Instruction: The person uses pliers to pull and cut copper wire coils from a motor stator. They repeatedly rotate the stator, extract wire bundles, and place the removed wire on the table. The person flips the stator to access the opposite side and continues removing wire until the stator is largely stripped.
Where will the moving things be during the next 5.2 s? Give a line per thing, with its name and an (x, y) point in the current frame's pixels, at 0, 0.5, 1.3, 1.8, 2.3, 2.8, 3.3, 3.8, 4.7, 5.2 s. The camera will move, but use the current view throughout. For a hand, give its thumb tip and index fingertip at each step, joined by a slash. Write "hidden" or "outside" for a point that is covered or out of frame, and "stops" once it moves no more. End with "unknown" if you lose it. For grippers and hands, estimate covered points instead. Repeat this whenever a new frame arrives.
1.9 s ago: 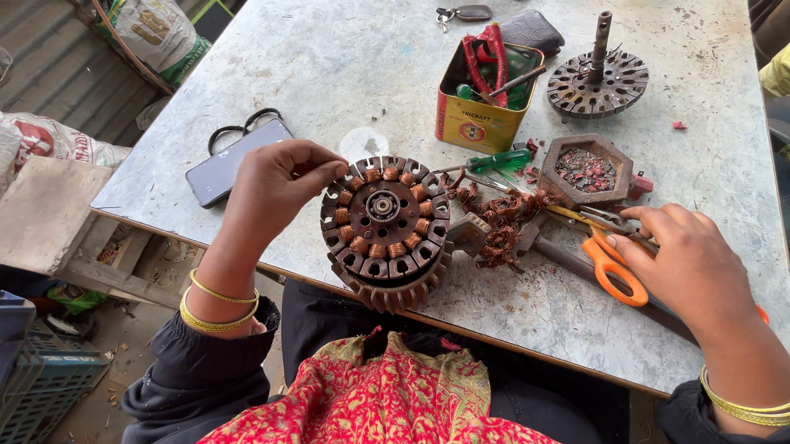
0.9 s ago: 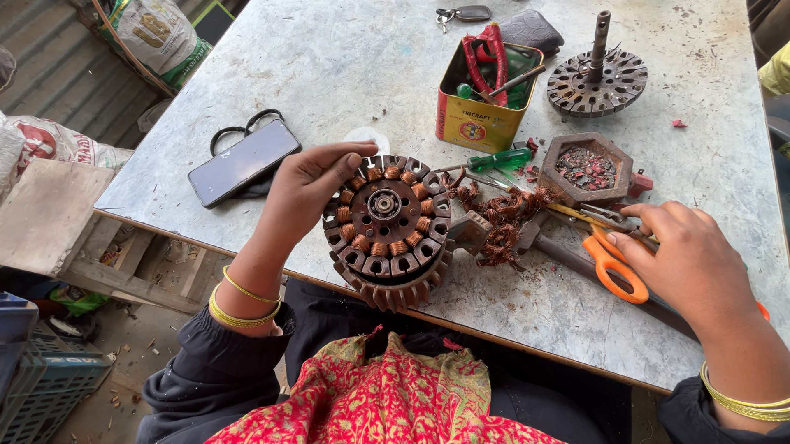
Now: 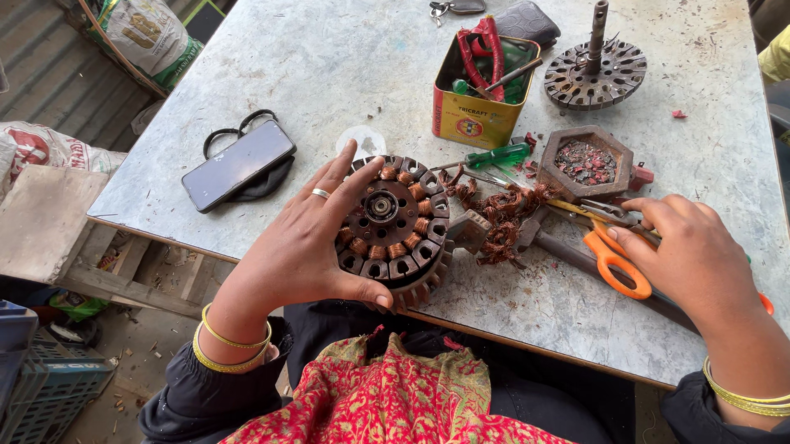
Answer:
round stator with copper coils and shaft: (385, 216) (386, 211) (360, 193) (357, 183) (341, 176) (328, 183) (318, 190) (317, 186) (321, 187) (327, 184)
tangled bunch of copper wire: (505, 220) (505, 220) (505, 220) (505, 220) (505, 220) (505, 220) (505, 220) (505, 220) (485, 215) (473, 222)
claw hammer: (586, 265) (586, 265) (586, 265) (586, 265) (586, 265) (586, 265) (586, 265) (603, 266) hidden hidden
left hand: (387, 309)/(375, 162) (399, 286)/(352, 145) (320, 222)/(321, 146) (326, 208)/(327, 141) (315, 174)/(323, 150) (292, 184)/(297, 153) (292, 214)/(284, 177) (305, 210)/(289, 178) stops
right hand: (612, 235)/(634, 210) (614, 233)/(635, 208) (616, 233)/(638, 210) (616, 232)/(637, 208) (613, 233)/(635, 207) (613, 227)/(629, 201) (563, 250)/(573, 223) (568, 264)/(580, 246) (479, 280)/(456, 196) (470, 284)/(457, 219)

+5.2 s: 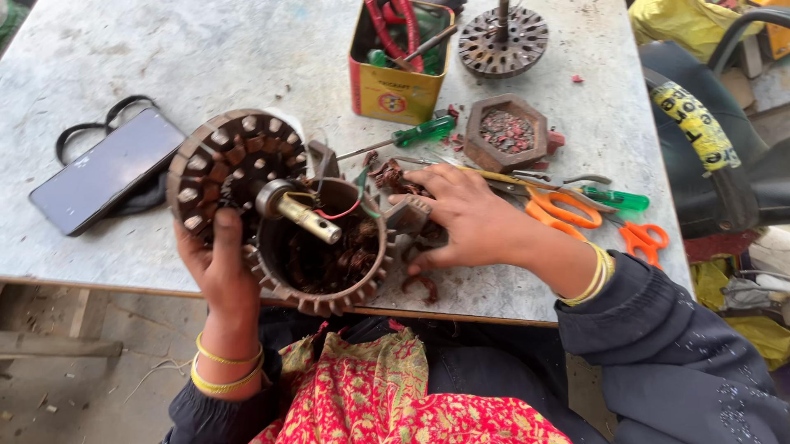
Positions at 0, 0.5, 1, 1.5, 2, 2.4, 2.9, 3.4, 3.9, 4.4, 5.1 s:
round stator with copper coils and shaft: (244, 179) (245, 176) (251, 177) (250, 174) (252, 175) (253, 176) (254, 175) (250, 177) (201, 201) (174, 207) (178, 208)
tangled bunch of copper wire: (413, 203) (437, 217) (469, 159) (420, 191) (366, 237) (371, 229) (371, 229) (369, 233) (356, 237) (320, 260) (327, 235)
left hand: (226, 211)/(203, 178) (230, 210)/(214, 181) (238, 211)/(218, 179) (241, 210)/(229, 168) (240, 208)/(240, 173) (241, 209)/(237, 174) (239, 210)/(242, 181) (246, 207)/(236, 176) (195, 231)/(165, 182) (175, 240)/(169, 215) (178, 239)/(174, 212)
right hand: (418, 266)/(397, 202) (432, 240)/(416, 203) (462, 167)/(465, 148) (420, 211)/(420, 184) (350, 256)/(344, 239) (347, 291)/(339, 229) (354, 291)/(349, 235) (347, 295)/(337, 254) (351, 301)/(334, 268) (349, 302)/(329, 278) (350, 321)/(326, 311)

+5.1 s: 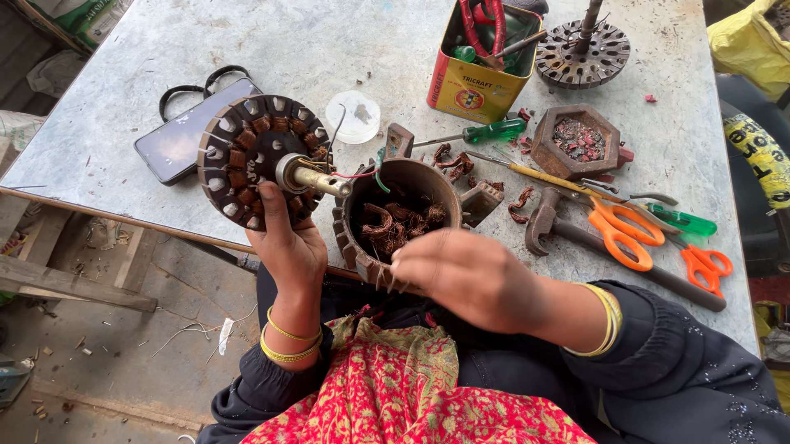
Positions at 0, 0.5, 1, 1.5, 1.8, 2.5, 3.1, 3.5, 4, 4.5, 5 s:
round stator with copper coils and shaft: (267, 163) (268, 163) (263, 164) (260, 160) (257, 160) (260, 158) (261, 153) (258, 159) (264, 160) (265, 168) (258, 178)
finned metal motor housing: (401, 222) (400, 222) (391, 198) (399, 200) stops
small curved copper coil: (476, 279) (476, 279) (476, 279) (476, 279) (500, 205) (519, 126) hidden hidden hidden hidden hidden
small twisted copper coil: (520, 203) (520, 203) (520, 203) (520, 203) (515, 198) (530, 127) hidden hidden hidden hidden hidden
left hand: (264, 190)/(261, 167) (266, 190)/(263, 165) (261, 193)/(268, 172) (254, 187)/(257, 166) (251, 188)/(254, 170) (254, 185)/(255, 164) (250, 182)/(259, 163) (249, 186)/(252, 166) (254, 186)/(259, 170) (256, 190)/(263, 176) (253, 196)/(266, 187)
right hand: (416, 282)/(399, 267) (404, 298)/(372, 280) (408, 196)/(400, 181) (484, 289)/(488, 256) (493, 227)/(496, 193) (509, 140)/(497, 122) (521, 130)/(512, 111) (491, 181)/(462, 156) (474, 186)/(449, 139) (538, 339)/(506, 306) (539, 374)/(525, 346)

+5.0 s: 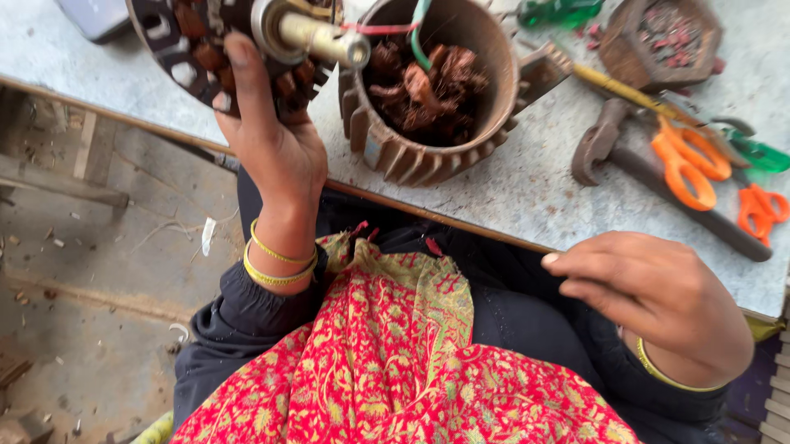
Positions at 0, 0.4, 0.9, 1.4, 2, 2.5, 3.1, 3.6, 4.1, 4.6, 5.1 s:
round stator with copper coils and shaft: (241, 31) outside (429, 22) (535, 57) (505, 44) outside outside (497, 1) outside outside outside
left hand: (235, 55)/(253, 47) (218, 72)/(242, 22) (396, 64)/outside (464, 171)/(476, 27) (462, 135)/(459, 18) (313, 78)/outside (317, 137)/(210, 10) (470, 139)/(462, 12) (430, 119)/outside (375, 119)/(303, 57) (381, 139)/(367, 117)
right hand: (570, 294)/(559, 263) (609, 188)/(616, 172) (586, 192)/(596, 172) (597, 203)/(601, 182) (504, 75)/(504, 52) (557, 11)/(567, 10) (560, 28)/outside (611, 52)/(629, 17) (558, 148)/(561, 112) (554, 138)/(557, 89) (570, 153)/(557, 113)

